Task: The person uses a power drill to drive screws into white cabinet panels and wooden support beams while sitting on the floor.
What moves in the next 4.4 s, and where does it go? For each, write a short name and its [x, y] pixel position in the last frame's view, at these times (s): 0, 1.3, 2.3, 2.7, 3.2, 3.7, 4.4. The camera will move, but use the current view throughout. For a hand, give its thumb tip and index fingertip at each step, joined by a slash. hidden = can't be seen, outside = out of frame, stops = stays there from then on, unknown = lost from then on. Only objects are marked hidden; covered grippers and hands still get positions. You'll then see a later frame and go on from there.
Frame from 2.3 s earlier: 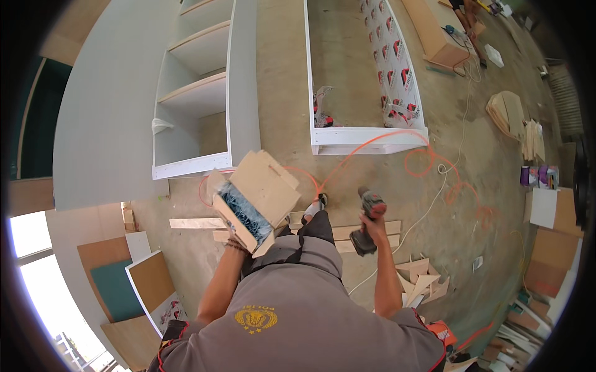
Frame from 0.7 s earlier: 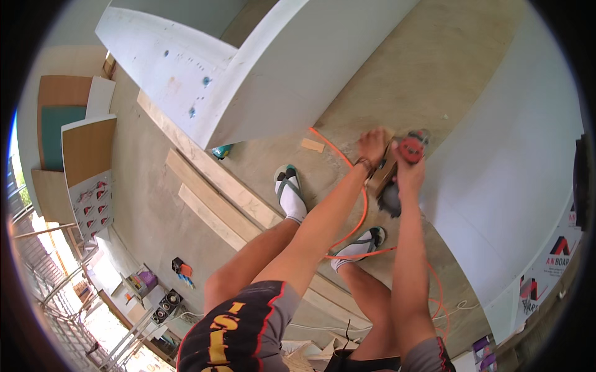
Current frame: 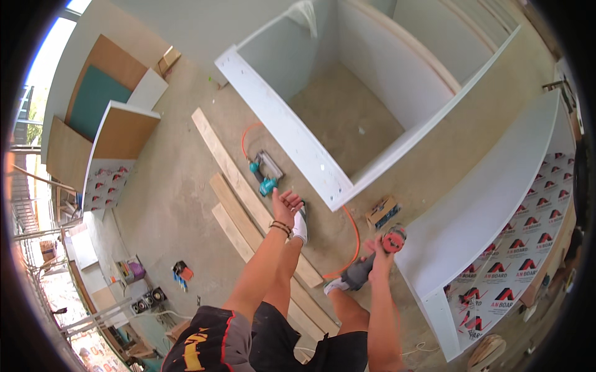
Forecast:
grey and red cordless drill: [384, 249] [353, 216] [351, 217] [386, 266] [408, 247] [411, 229] [408, 238]
cardboard box of blue screws: [383, 213] [383, 213] [383, 213] [383, 213] [395, 220] [396, 209] [396, 214]
white cabinet with shelves: [363, 93] [381, 62] [373, 71] [365, 67] stops
left hand: [273, 189]/[290, 191] [259, 96]/[281, 108] [249, 102]/[261, 111] [355, 236]/[351, 229] [389, 226]/[403, 210] [391, 226]/[399, 214] [384, 221]/[388, 207]
right hand: [377, 236]/[379, 236] [347, 198]/[356, 207] [341, 205]/[344, 209] [374, 258]/[373, 262] [403, 240]/[407, 235] [406, 228]/[413, 221] [410, 240]/[415, 231]

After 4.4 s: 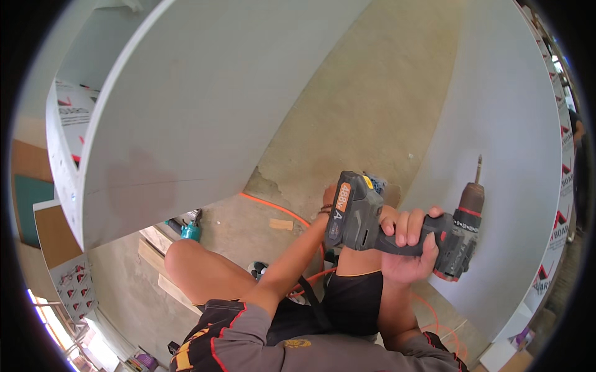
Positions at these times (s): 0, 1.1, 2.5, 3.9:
grey and red cordless drill: [424, 232] [422, 257] [415, 236] [313, 262]
cardboard box of blue screws: [374, 188] [358, 143] [374, 137] [374, 137]
left hand: [362, 207]/[358, 183] [355, 116]/[352, 112] [364, 104]/[365, 107] [98, 170]/[139, 150]
right hand: [432, 236]/[434, 210] [417, 271]/[416, 235] [397, 237]/[412, 199] [270, 283]/[278, 203]

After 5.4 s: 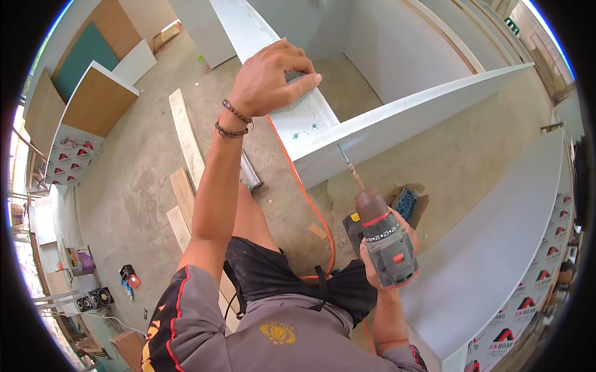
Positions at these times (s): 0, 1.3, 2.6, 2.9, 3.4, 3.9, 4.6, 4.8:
grey and red cordless drill: [385, 244] [381, 228] [446, 237] [451, 259] [442, 252] [356, 230] [330, 233] [329, 228]
blue screw: [343, 153] [339, 146] [328, 137] stops
blue screw: hidden hidden hidden hidden hidden [312, 199] [320, 196] [322, 190]
left hand: [317, 80]/[308, 79] [319, 82]/[306, 79] [361, 212]/[364, 210] [400, 213]/[400, 211] [401, 205]/[400, 204] [313, 198]/[312, 195] [322, 192]/[323, 193] [323, 189]/[326, 193]
right hand: [364, 242]/[388, 212] [359, 226]/[380, 194] [433, 230]/[449, 219] [445, 246]/[459, 243] [435, 244]/[448, 235] [353, 227]/[352, 219] [325, 233]/[324, 228] [324, 227]/[322, 223]

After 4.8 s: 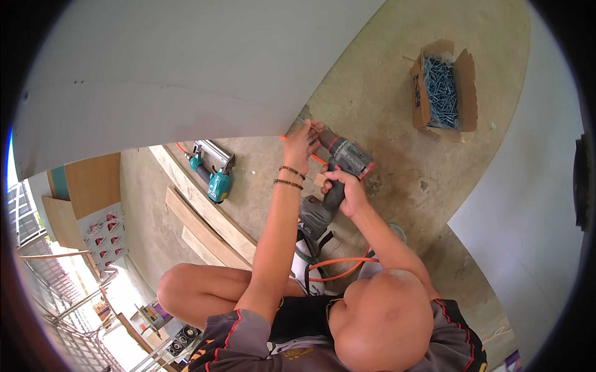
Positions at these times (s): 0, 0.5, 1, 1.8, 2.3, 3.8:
grey and red cordless drill: [340, 173] [337, 168] [340, 166] [337, 163] [333, 162] [339, 178]
left hand: [306, 123]/[315, 126] [305, 119]/[313, 122] [305, 119]/[310, 120] [283, 112]/[272, 115] [282, 112]/[267, 114] [392, 113]/[387, 105]
right hand: [330, 175]/[326, 171] [328, 171]/[326, 167] [329, 173]/[330, 168] [329, 172]/[329, 163] [324, 167]/[324, 164] [334, 162]/[332, 155]

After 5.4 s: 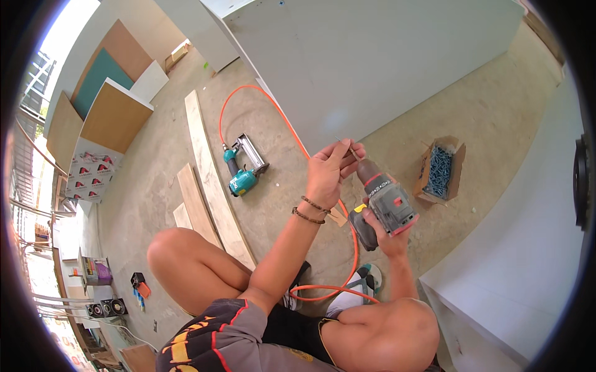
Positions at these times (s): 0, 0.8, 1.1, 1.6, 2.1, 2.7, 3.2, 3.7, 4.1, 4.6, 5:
grey and red cordless drill: [383, 203] [377, 162] [375, 170] [386, 164] [388, 155] [375, 173] [373, 175] [372, 171] [376, 176] [373, 175] [370, 170]
blue screw: [347, 146] [324, 93] [332, 108] [326, 87] [328, 76] [331, 109] [328, 110] [329, 111] stops
left hand: [346, 140]/[353, 143] [323, 92]/[334, 92] [331, 107]/[340, 107] [328, 90]/[340, 90] [327, 86]/[340, 86] [333, 111]/[336, 109] [328, 110]/[336, 110] [296, 106]/[277, 101] [302, 96]/[291, 98] stops
right hand: [367, 213]/[384, 185] [356, 170]/[375, 129] [355, 179]/[373, 147] [359, 174]/[376, 147] [364, 163]/[370, 152] [356, 182]/[367, 165] [359, 184]/[361, 176] [355, 179]/[359, 168] [355, 186]/[362, 174] [354, 181]/[356, 174] [350, 179]/[355, 168]

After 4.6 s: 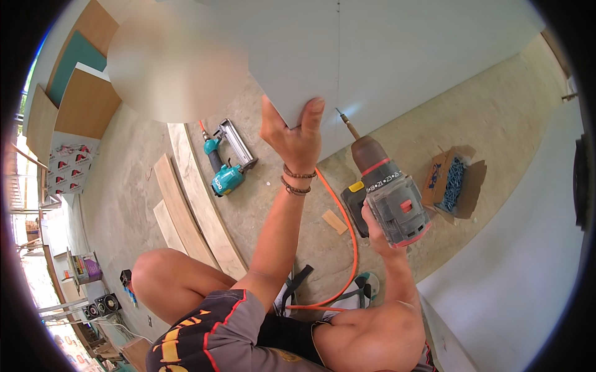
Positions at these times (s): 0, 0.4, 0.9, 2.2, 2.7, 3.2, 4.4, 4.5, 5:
grey and red cordless drill: [389, 199] [386, 193] [375, 175] [407, 267] [448, 265] [450, 293] [513, 273] [512, 259] [506, 240]
blue screw: [338, 111] [336, 109] hidden [331, 93] hidden hidden hidden hidden hidden
blue screw: hidden hidden hidden hidden [372, 125] [341, 83] outside outside outside
left hand: [313, 98]/[295, 97] [313, 98]/[296, 98] [300, 103]/[279, 97] [459, 190]/[462, 180] [345, 124]/[364, 118] [285, 39]/[330, 50] unknown
right hand: [366, 204]/[369, 197] [362, 200]/[368, 188] [359, 190]/[379, 160] [398, 263]/[408, 252] [416, 273]/[458, 234] [400, 289]/[480, 236] [449, 270]/[525, 197] [452, 263]/[498, 217] [437, 250]/[453, 233]

